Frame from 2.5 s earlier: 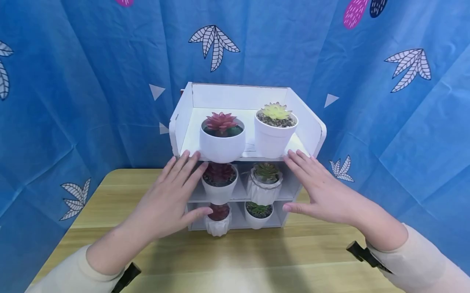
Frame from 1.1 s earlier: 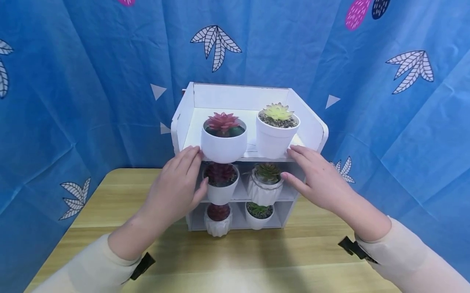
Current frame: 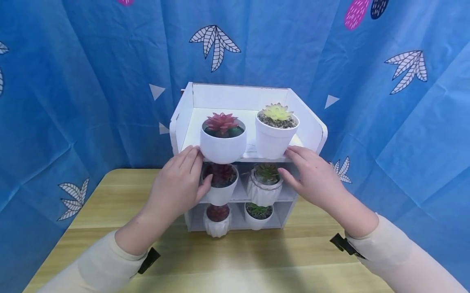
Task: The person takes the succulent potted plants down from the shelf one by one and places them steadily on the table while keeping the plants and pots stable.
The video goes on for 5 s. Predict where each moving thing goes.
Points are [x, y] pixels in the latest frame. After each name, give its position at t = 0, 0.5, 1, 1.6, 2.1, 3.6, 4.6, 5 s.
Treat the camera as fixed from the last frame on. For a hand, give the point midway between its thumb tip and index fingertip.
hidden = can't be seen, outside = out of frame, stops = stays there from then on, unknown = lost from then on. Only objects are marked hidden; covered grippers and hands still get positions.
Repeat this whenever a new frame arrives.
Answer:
yellow-green succulent in tapered white pot: [276, 133] [276, 133] [276, 133] [276, 133] [276, 133] [277, 134] [282, 139] [286, 142]
right hand: [279, 161] [279, 160] [283, 151] [282, 142] [281, 136] [278, 130] [283, 134] [287, 137]

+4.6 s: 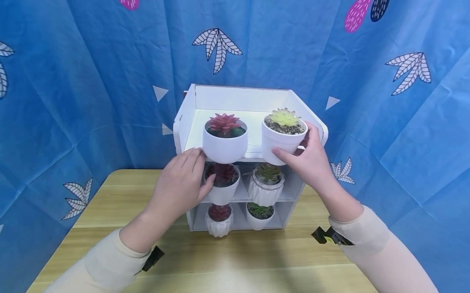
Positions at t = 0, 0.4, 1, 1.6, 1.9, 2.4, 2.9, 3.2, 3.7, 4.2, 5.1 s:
yellow-green succulent in tapered white pot: [283, 139] [287, 142] [297, 145] [310, 150] [317, 152] [326, 156] [337, 159] [341, 161] [343, 164] [340, 169] [329, 178]
right hand: [284, 135] [287, 137] [299, 140] [313, 145] [320, 148] [330, 152] [341, 158] [344, 160] [348, 163] [343, 168] [332, 178]

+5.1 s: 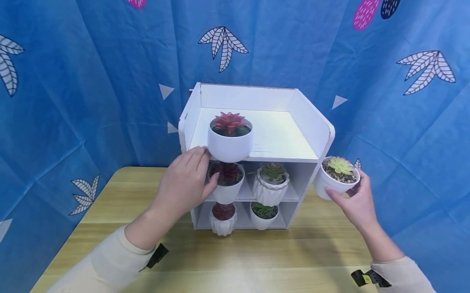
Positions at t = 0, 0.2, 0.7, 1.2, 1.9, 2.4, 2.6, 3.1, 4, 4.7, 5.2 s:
yellow-green succulent in tapered white pot: [336, 179] [333, 182] [325, 189] [320, 195] [316, 200] [312, 206] [310, 207] [308, 210] stops
right hand: [339, 179] [335, 182] [327, 190] [322, 195] [316, 200] [311, 205] [309, 207] [307, 209] stops

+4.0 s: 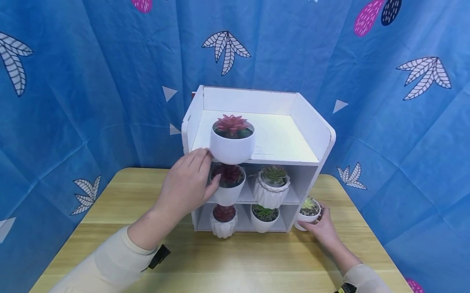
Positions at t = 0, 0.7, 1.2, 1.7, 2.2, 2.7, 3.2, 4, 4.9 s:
right hand: [307, 212] [308, 214] [308, 215] [308, 214] [309, 215] [314, 215] [315, 211] [316, 201] [320, 183]

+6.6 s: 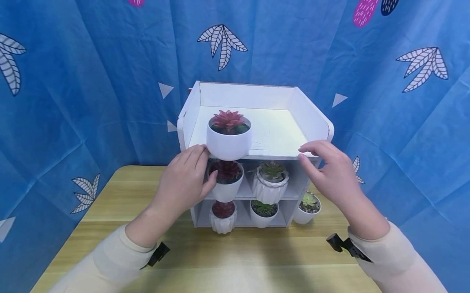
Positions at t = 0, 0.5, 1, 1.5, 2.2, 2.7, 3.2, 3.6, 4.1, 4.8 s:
left hand: [208, 162] [208, 162] [208, 162] [208, 162] [209, 162] [209, 161] [207, 154] [207, 147] [213, 136] [219, 129]
right hand: [299, 153] [292, 152] [284, 153] [281, 156] [282, 157] unknown

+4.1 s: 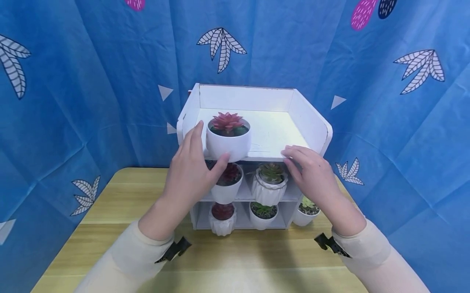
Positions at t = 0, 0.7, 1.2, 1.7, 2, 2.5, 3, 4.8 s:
red succulent in round white bowl pot: [228, 138] [228, 138] [228, 139] [228, 142] [226, 144] [225, 149] [220, 155] [190, 168]
left hand: [213, 138] [218, 131] [222, 135] [222, 137] [221, 139] [218, 144] [212, 151] [182, 162]

